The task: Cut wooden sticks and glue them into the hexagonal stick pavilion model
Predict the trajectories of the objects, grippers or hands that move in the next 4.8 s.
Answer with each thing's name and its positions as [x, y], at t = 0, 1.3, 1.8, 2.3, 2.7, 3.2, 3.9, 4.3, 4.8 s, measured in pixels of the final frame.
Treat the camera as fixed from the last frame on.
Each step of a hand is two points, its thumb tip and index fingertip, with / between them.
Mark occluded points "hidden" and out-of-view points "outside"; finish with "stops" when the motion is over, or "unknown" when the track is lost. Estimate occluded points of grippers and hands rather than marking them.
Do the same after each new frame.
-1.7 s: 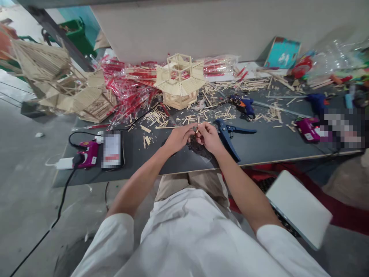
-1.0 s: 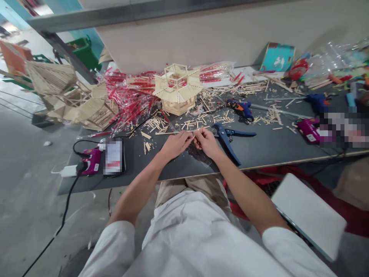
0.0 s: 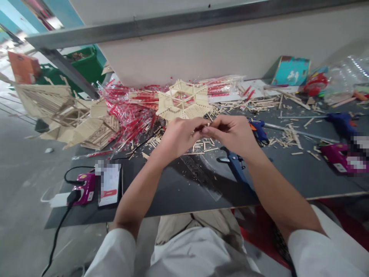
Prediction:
blue hot glue gun with orange trigger: [259, 130] [259, 130] [252, 125] [272, 85] [233, 78] [220, 88] [218, 90] stops
short wooden stick: [208, 125] [174, 110] [172, 109] [169, 107] [174, 104] [183, 109] [184, 111] stops
left hand: [201, 130]/[207, 126] [177, 112]/[179, 112] [173, 111]/[177, 109] [173, 111]/[172, 109] [180, 110]/[175, 99] [186, 113]/[185, 111] stops
right hand: [201, 131]/[211, 135] [220, 145]/[210, 140] [254, 123]/[269, 117] [266, 104]/[267, 103] [223, 93]/[231, 87] [216, 101]/[221, 95] [217, 101]/[219, 96] stops

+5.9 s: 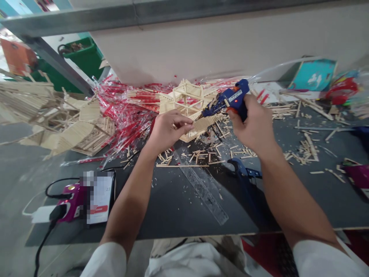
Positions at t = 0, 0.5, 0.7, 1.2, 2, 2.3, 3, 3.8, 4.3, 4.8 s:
blue hot glue gun with orange trigger: [232, 98] [238, 95] [246, 92] [234, 97] [233, 99] [234, 97] [235, 97] [247, 91] [268, 114] [272, 131]
short wooden stick: [191, 123] [192, 121] [188, 109] [192, 112] [191, 111] [191, 109] [192, 109] [189, 107] [183, 109] [195, 119]
left hand: [193, 127]/[193, 125] [195, 126]/[194, 123] [192, 112]/[188, 114] [191, 108]/[188, 113] [192, 110]/[183, 119] [191, 110]/[186, 118] [192, 110]/[186, 119] [192, 109]/[191, 115] [185, 111]/[187, 117] [198, 125]/[195, 129]
right hand: [230, 114]/[233, 106] [228, 112]/[238, 104] [223, 112]/[242, 102] [224, 112]/[232, 106] [224, 113]/[230, 108] [224, 111]/[230, 107] [225, 112]/[231, 108] [231, 109]/[244, 105] [259, 114]/[276, 117] [260, 134]/[275, 129]

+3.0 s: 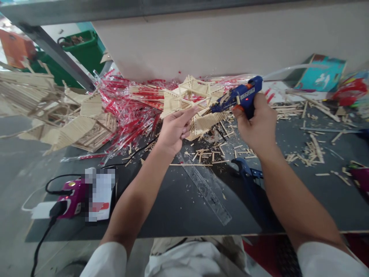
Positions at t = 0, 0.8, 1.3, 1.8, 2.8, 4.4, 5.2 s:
blue hot glue gun with orange trigger: [243, 95] [258, 88] [277, 113] [279, 131] [302, 146] stops
short wooden stick: [199, 105] [197, 103] [191, 105] [204, 117] [196, 106] [181, 104] [200, 107]
left hand: [200, 107]/[193, 116] [200, 106]/[199, 112] [194, 108]/[195, 114] [207, 123]/[203, 127] [202, 110]/[195, 118] [182, 102]/[176, 110] [206, 115]/[199, 120]
right hand: [232, 110]/[239, 106] [239, 107]/[253, 103] [267, 113]/[285, 117] [266, 134]/[282, 129] [214, 166]/[200, 149] [248, 116]/[242, 121] [253, 119]/[239, 123]

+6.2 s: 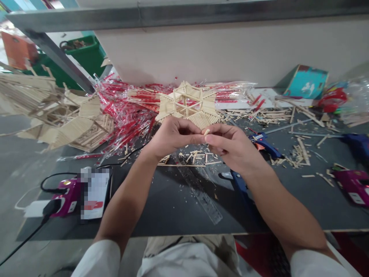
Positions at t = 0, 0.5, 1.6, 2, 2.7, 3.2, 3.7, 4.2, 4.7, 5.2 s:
hexagonal stick pavilion model: [187, 105] [187, 105] [188, 113] [196, 115] [201, 118] stops
short wooden stick: [206, 133] [222, 124] [223, 120] [226, 119] [218, 125] [215, 128] stops
left hand: [213, 144]/[202, 138] [160, 100]/[156, 106] [171, 119]/[172, 116] [177, 133]/[181, 121] [179, 139]/[180, 125] [179, 141]/[183, 124] stops
right hand: [204, 137]/[207, 134] [221, 126]/[224, 125] [223, 121]/[227, 118] [224, 122]/[228, 119] [214, 129]/[219, 126] [212, 131]/[215, 128] [210, 131]/[213, 128] [210, 132]/[219, 133] stops

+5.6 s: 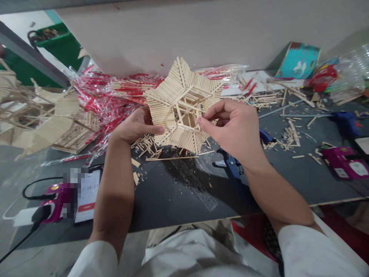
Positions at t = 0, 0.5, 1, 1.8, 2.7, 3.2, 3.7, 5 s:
hexagonal stick pavilion model: [184, 107] [185, 107] [183, 106] [186, 110] [184, 113] [184, 113] [185, 112] [180, 113]
short wooden stick: [199, 116] [199, 117] [200, 115] [211, 109] hidden hidden hidden hidden
left hand: [167, 133]/[171, 111] [166, 134]/[170, 112] [166, 133]/[169, 113] [161, 127]/[168, 108] [148, 112]/[144, 102] [171, 112]/[174, 107] [166, 109]/[169, 105] [160, 101]/[161, 105]
right hand: [198, 120]/[207, 123] [199, 122]/[207, 122] [200, 118]/[207, 122] [213, 109]/[214, 108] [205, 114]/[205, 114] [205, 110]/[204, 109] [233, 116]/[231, 114] [207, 154]/[206, 154]

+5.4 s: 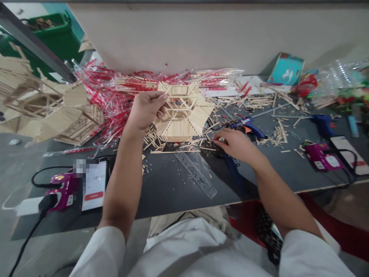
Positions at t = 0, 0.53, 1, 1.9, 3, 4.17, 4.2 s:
hexagonal stick pavilion model: [180, 111] [182, 111] [188, 109] [195, 113] [193, 116] stops
short wooden stick: hidden hidden hidden [228, 139] [200, 114] [192, 112] [192, 112]
left hand: [166, 97]/[167, 101] [173, 95]/[168, 98] [180, 98]/[175, 94] [185, 109]/[185, 102] [188, 115]/[184, 117] stops
right hand: [215, 141]/[214, 143] [238, 135]/[235, 134] [222, 158]/[226, 144] [234, 141]/[233, 141] [201, 116]/[208, 97] [197, 113]/[208, 92] [197, 113]/[208, 92]

